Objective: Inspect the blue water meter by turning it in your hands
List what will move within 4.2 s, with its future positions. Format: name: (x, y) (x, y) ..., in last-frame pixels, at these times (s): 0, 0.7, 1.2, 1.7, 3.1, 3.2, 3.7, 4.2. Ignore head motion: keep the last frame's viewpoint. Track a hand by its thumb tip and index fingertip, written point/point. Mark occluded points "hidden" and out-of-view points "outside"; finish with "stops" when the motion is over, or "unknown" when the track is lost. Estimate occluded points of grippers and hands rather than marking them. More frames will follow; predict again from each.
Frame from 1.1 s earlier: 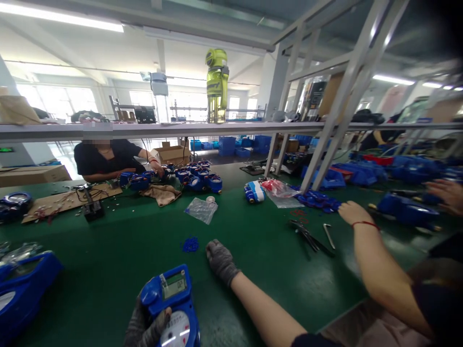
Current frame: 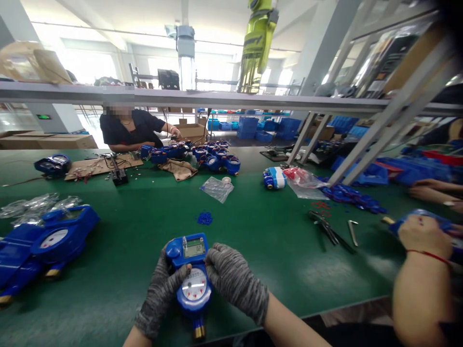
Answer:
right hand: (206, 264)/(203, 264) (216, 263)/(209, 264) (215, 218)/(214, 218) (217, 220)/(217, 220) (262, 227)/(256, 217) (299, 223)/(291, 211) (228, 224)/(222, 223) (226, 228)/(225, 228)

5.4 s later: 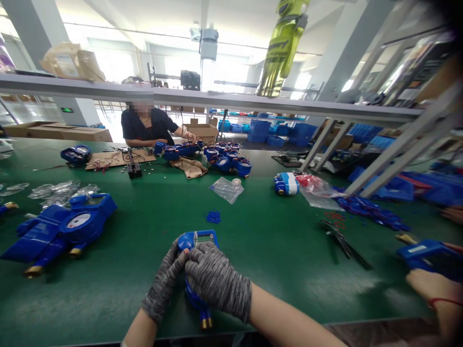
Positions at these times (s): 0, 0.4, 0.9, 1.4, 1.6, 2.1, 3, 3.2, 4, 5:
left hand: (188, 250)/(186, 238) (194, 253)/(190, 239) (195, 249)/(189, 235) (197, 248)/(190, 234) (196, 248)/(191, 234) (197, 247)/(193, 234) stops
right hand: (185, 275)/(184, 267) (190, 276)/(189, 269) (223, 221)/(223, 221) (227, 227)/(226, 225) (228, 226)/(228, 226) (229, 231)/(228, 230) (222, 246)/(219, 246) (223, 252)/(218, 249) (226, 242)/(224, 245) (229, 244)/(227, 244)

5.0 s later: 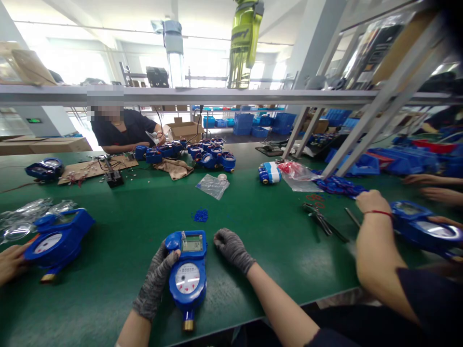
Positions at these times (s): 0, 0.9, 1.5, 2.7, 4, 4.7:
blue water meter with LCD and white dial: (187, 268) (187, 267) (185, 269) (179, 255) stops
left hand: (180, 249)/(180, 238) (180, 249)/(179, 237) (190, 290)/(171, 252) (165, 253)/(157, 242) (166, 237)/(168, 234) (167, 238)/(169, 234)
right hand: (217, 240)/(215, 241) (208, 242)/(205, 240) (208, 249)/(203, 246) (217, 224)/(217, 222) (206, 245)/(204, 244) (198, 246)/(195, 240)

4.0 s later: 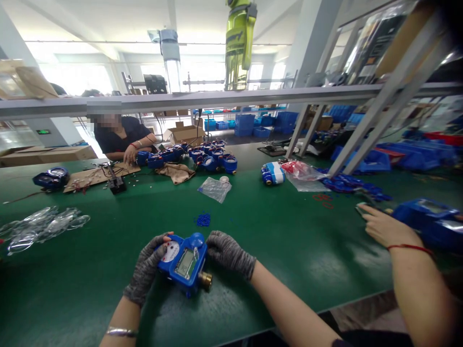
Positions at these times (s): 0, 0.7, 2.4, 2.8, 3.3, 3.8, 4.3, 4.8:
blue water meter with LCD and white dial: (181, 262) (183, 262) hidden (59, 254) stops
blue water meter with LCD and white dial: (433, 224) (433, 224) (255, 229) (194, 263) (192, 265) (190, 268) (189, 271) (182, 277)
right hand: (209, 251)/(207, 250) (201, 253)/(198, 247) (260, 224)/(252, 210) (223, 226)/(222, 220) (206, 210)/(206, 210) (224, 227)/(223, 224) (222, 231)/(223, 230) (226, 226)/(227, 227)

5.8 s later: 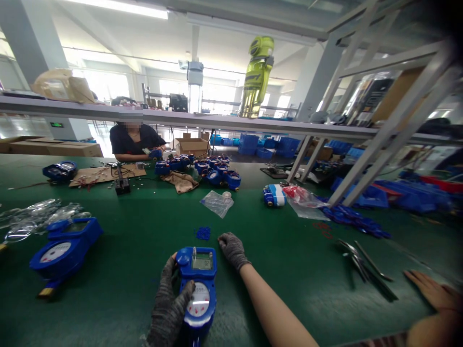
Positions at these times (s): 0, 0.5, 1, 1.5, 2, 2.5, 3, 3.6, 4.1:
left hand: (191, 275)/(176, 255) (189, 277)/(180, 262) (189, 279)/(181, 262) (189, 279)/(180, 263) (188, 278)/(178, 265) (175, 267)/(177, 255) (189, 282)/(178, 265) (188, 292)/(178, 264) (189, 292)/(177, 263)
right hand: (221, 240)/(219, 240) (220, 244)/(219, 245) (215, 281)/(213, 283) (216, 302)/(212, 290) (220, 240)/(217, 236) (212, 230)/(211, 231) (220, 251)/(219, 251) (179, 286)/(180, 283) (181, 296)/(183, 290)

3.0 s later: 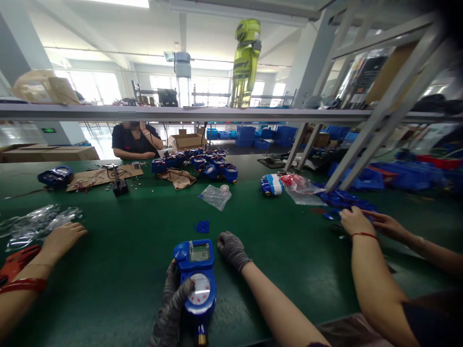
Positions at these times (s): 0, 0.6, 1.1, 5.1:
blue water meter with LCD and white dial: (198, 278) (195, 277) (195, 276) (190, 251)
left hand: (190, 273)/(179, 258) (189, 282)/(179, 257) (190, 282)/(178, 257) unknown
right hand: (221, 242)/(220, 243) (181, 278)/(181, 275) (183, 287)/(185, 280) (208, 261)/(207, 256)

